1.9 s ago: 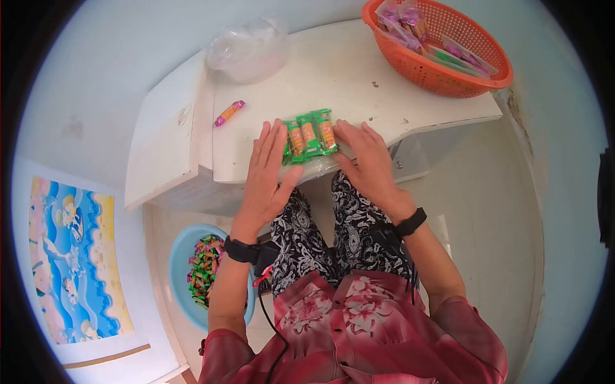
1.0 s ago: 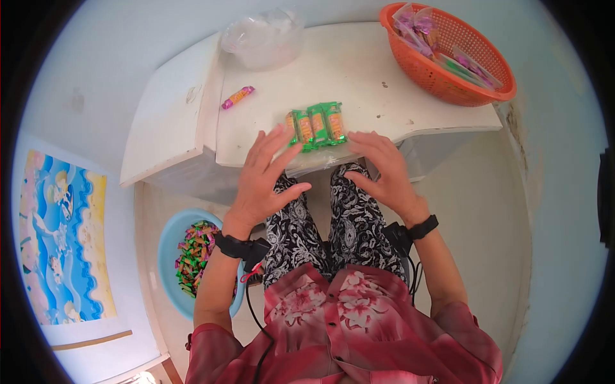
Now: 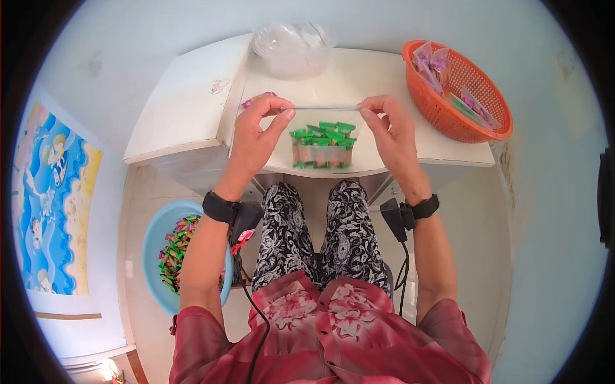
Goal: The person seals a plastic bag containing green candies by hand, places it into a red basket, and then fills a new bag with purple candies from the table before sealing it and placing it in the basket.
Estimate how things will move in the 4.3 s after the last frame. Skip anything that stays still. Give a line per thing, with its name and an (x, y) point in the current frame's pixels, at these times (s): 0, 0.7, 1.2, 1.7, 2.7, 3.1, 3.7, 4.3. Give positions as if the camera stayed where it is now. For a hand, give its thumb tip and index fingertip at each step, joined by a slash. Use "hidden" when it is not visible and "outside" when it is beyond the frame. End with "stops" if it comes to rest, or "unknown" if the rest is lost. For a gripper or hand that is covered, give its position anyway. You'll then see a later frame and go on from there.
clear zip bag of green candies: (323, 142) (323, 136) (335, 137) (335, 138) (327, 137) stops
left hand: (290, 113)/(289, 107) (297, 121)/(293, 107) (338, 121)/(332, 115) (336, 118)/(331, 116) (289, 117)/(287, 114) (289, 116)/(288, 112) (296, 115)/(296, 112) (318, 119)/(316, 104)
right hand: (363, 112)/(364, 111) (360, 117)/(361, 116) (362, 117)/(365, 116) (348, 118)/(350, 113) (355, 112)/(356, 111) (363, 112)/(364, 111) (343, 115)/(344, 106) (343, 114)/(345, 112)

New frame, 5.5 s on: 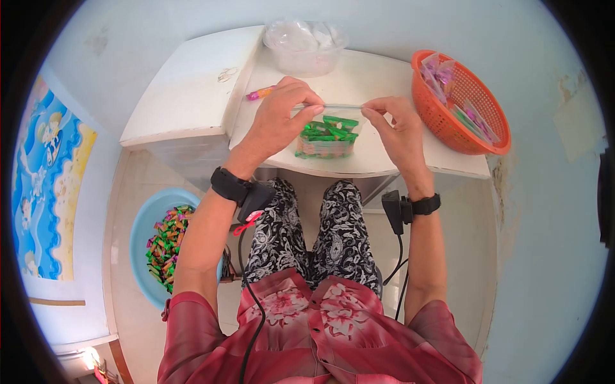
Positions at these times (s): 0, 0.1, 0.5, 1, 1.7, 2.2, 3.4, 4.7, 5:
clear zip bag of green candies: (327, 133) (328, 134) (333, 106) (332, 133) stops
left hand: (320, 111)/(315, 109) (316, 112)/(311, 111) (311, 79)/(306, 75) (304, 164)/(307, 158) (302, 111)/(306, 89) (304, 113)/(310, 94) (321, 151)/(320, 94) (283, 160)/(306, 141) (293, 152)/(303, 140)
right hand: (366, 111)/(367, 109) (367, 111)/(368, 109) (374, 84)/(372, 82) (365, 173)/(360, 164) (345, 153)/(361, 113) (337, 148)/(356, 110) (355, 157)/(366, 120) (367, 161)/(355, 152) (363, 152)/(357, 144)

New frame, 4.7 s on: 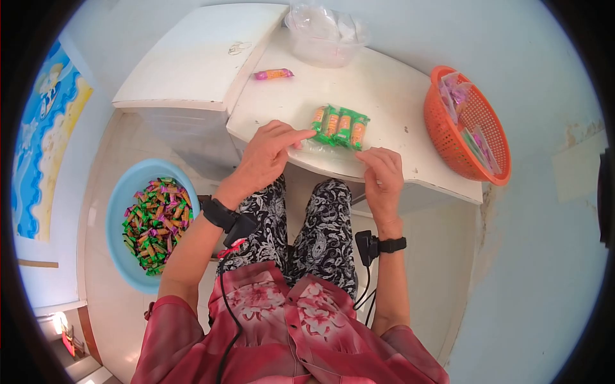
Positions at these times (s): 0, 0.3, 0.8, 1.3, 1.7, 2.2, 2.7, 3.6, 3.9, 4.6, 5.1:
clear zip bag of green candies: (337, 132) (337, 129) (347, 113) (346, 124) (340, 125) (339, 134) (343, 130) (330, 120) (327, 128) (334, 133) (338, 129)
left hand: (283, 150)/(312, 134) (295, 143)/(308, 133) (332, 84)/(335, 76) (326, 98)/(332, 92) (318, 97)/(324, 93) (318, 105)/(323, 97) (328, 145)/(325, 98) (321, 143)/(328, 99) (309, 136)/(323, 97) (319, 140)/(323, 89) (325, 150)/(328, 96)
right hand: (369, 166)/(360, 155) (367, 157)/(364, 148) (392, 105)/(395, 98) (389, 119)/(391, 113) (373, 126)/(382, 112) (375, 123)/(372, 121) (379, 120)/(376, 117) (335, 133)/(332, 120) (337, 129)/(336, 123) (341, 133)/(341, 129) (335, 139)/(336, 129)

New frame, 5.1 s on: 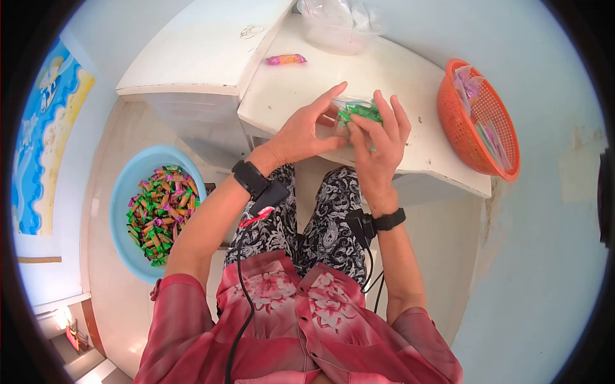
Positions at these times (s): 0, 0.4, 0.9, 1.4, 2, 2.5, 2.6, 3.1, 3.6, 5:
clear zip bag of green candies: (356, 117) (363, 127) (358, 128) (360, 126) (366, 131) (368, 133) (368, 133) (367, 133) (368, 132) (356, 131)
left hand: (341, 138)/(346, 83) (341, 144)/(350, 98) (345, 147)/(350, 122) (355, 145)/(360, 118) (343, 129)/(378, 112) (344, 119)/(357, 85) (361, 130)/(372, 97) (365, 141)/(373, 105) (353, 151)/(368, 99) (332, 145)/(343, 123)
right hand: (352, 127)/(354, 117) (381, 154)/(413, 123) (363, 149)/(371, 124) (364, 148)/(373, 125) (387, 139)/(383, 116) (392, 170)/(406, 147) (383, 171)/(400, 143) (381, 167)/(389, 157) (373, 170)/(389, 132) (354, 152)/(369, 128)

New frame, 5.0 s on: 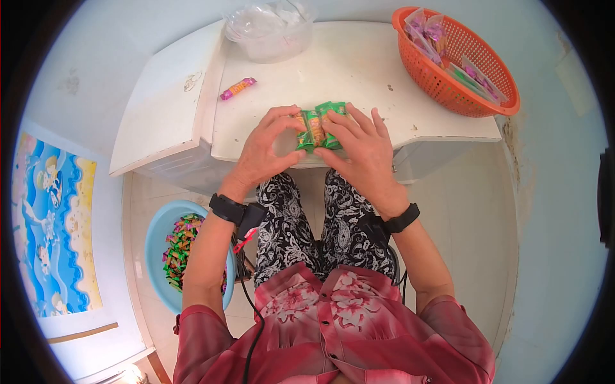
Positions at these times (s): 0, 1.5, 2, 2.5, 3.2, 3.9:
clear zip bag of green candies: (318, 130) (329, 130) (336, 127) (325, 130) (328, 125) (337, 110)
left hand: (300, 153)/(300, 129) (330, 151)/(325, 96) (349, 150)/(340, 85) (306, 178)/(305, 154) (290, 134)/(293, 128) (294, 79)/(298, 76)
right hand: (323, 151)/(327, 122) (382, 138)/(374, 116) (383, 136)/(374, 115) (367, 173)/(358, 158) (369, 129)/(367, 119) (371, 89)/(368, 81)

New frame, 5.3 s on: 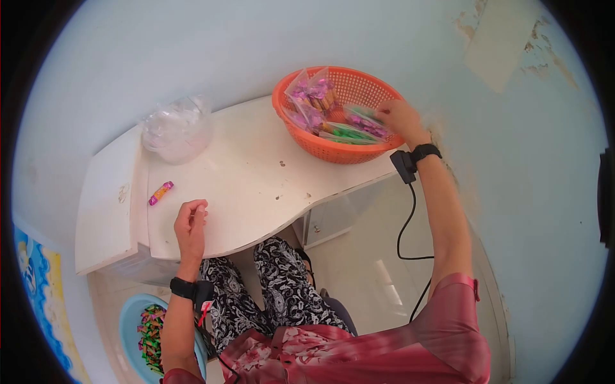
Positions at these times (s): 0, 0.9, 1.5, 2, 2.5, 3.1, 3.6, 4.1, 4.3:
empty clear plastic bag: hidden hidden hidden (168, 129) (172, 131) (167, 131) (147, 130) (138, 107) (122, 109)
left hand: (201, 207)/(205, 203) (206, 202)/(208, 198) (167, 147)/(164, 137) (166, 144)/(167, 139) (164, 141)/(168, 142) (157, 146)/(156, 148) (110, 124)/(115, 122) (86, 114)/(92, 110) (80, 113)/(83, 109)
right hand: (378, 116)/(379, 114) (302, 209)/(293, 203) (294, 234)/(280, 219) stops

